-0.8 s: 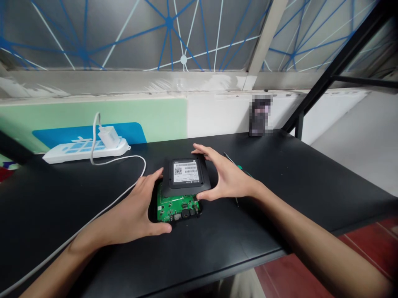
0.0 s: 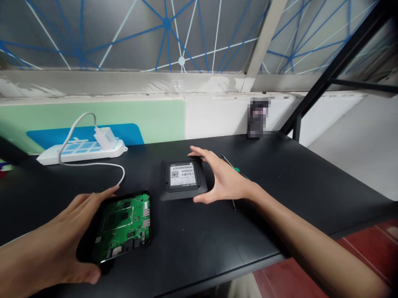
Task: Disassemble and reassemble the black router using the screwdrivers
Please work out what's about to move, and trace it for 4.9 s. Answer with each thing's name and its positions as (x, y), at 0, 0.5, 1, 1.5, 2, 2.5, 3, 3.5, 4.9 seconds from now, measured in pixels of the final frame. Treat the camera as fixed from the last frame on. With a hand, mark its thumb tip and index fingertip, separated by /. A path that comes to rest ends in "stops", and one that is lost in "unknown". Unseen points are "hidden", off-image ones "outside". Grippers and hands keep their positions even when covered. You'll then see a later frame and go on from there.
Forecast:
black router cover with label and metal plate: (183, 178) (181, 179) (180, 179) (180, 179) (182, 183) (179, 173) (181, 173) (178, 171) (185, 171)
router base with green circuit board: (148, 221) (128, 230) stops
right hand: (196, 203)/(190, 146) (194, 205)/(192, 142) (192, 207)/(187, 146) (192, 207)/(187, 145) (186, 213)/(184, 148) (183, 215)/(190, 143) (179, 215)/(189, 141) (183, 207)/(188, 141) (193, 196)/(194, 143)

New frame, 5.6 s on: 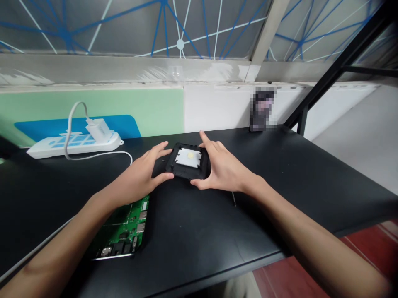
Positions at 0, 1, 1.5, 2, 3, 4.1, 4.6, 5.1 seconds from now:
black router cover with label and metal plate: (188, 161) (188, 160) (185, 164) (180, 189) (185, 196) stops
left hand: (173, 173)/(169, 142) (173, 176)/(174, 165) (173, 182)/(172, 154) (169, 216)/(175, 167) (177, 225)/(182, 178) (181, 229)/(181, 176) (181, 230)/(176, 176) (181, 231)/(175, 176)
right hand: (193, 183)/(200, 128) (192, 181)/(200, 131) (194, 189)/(194, 132) (197, 217)/(180, 153) (202, 224)/(184, 165) (203, 227)/(184, 163) (213, 147)/(215, 139) (216, 157)/(226, 155)

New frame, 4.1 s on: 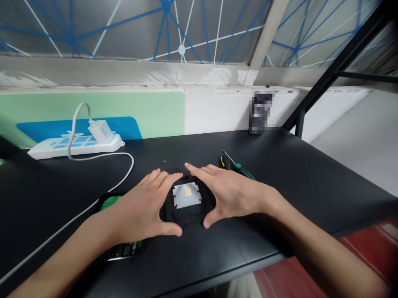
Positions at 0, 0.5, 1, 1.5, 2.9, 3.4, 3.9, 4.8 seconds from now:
black and yellow screwdriver: (225, 163) (225, 163) (225, 163) (229, 172) (195, 165) (193, 166) hidden hidden
right hand: (205, 227)/(185, 164) (214, 148)/(215, 141) (217, 159)/(226, 156) (219, 161)/(224, 157) (208, 150)/(215, 129) (209, 149)/(215, 129) (207, 150)/(215, 130) (207, 150)/(210, 131)

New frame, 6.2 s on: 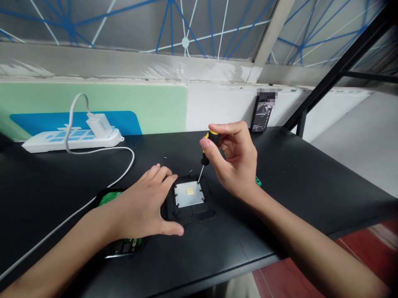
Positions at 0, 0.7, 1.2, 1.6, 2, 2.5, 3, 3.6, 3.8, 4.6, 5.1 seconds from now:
right hand: (204, 143)/(208, 130) (205, 150)/(203, 132) (201, 145)/(209, 133) (217, 140)/(206, 133) (203, 146)/(204, 136) (219, 146)/(203, 131) (199, 148)/(202, 130) (205, 147)/(207, 131) stops

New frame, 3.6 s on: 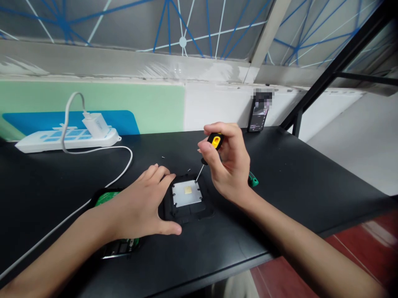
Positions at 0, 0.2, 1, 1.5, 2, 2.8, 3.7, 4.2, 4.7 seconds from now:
right hand: (202, 146)/(204, 130) (201, 146)/(205, 130) (203, 145)/(206, 127) (203, 145)/(207, 126) (206, 144)/(209, 126) (211, 143)/(206, 121) (217, 138)/(212, 129) (208, 137)/(214, 133) (206, 144)/(208, 126)

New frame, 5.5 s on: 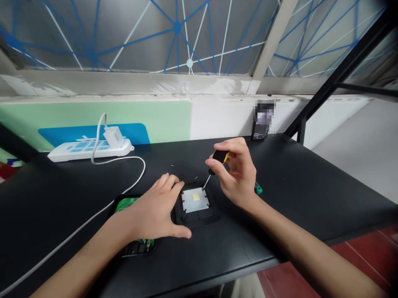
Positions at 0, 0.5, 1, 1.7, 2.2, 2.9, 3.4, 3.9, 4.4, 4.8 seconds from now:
black and yellow screwdriver: (215, 165) (215, 166) (218, 164) (217, 164) (215, 166) (218, 165) (218, 164) (222, 160) (216, 157) (213, 158)
left hand: (192, 235)/(187, 189) (193, 234)/(187, 190) (193, 235)/(186, 188) (192, 235)/(186, 189) (192, 234)/(186, 189) (193, 234)/(187, 189) (193, 235)/(187, 190) (192, 234)/(187, 188) (195, 244)/(189, 192) (199, 228)/(191, 187)
right hand: (207, 162)/(214, 147) (212, 163)/(217, 147) (227, 158)/(222, 140) (227, 157)/(219, 140) (211, 162)/(215, 148) (226, 158)/(218, 142) (226, 159)/(218, 142) (224, 153)/(228, 131) (221, 149)/(224, 137) (218, 152)/(221, 139)

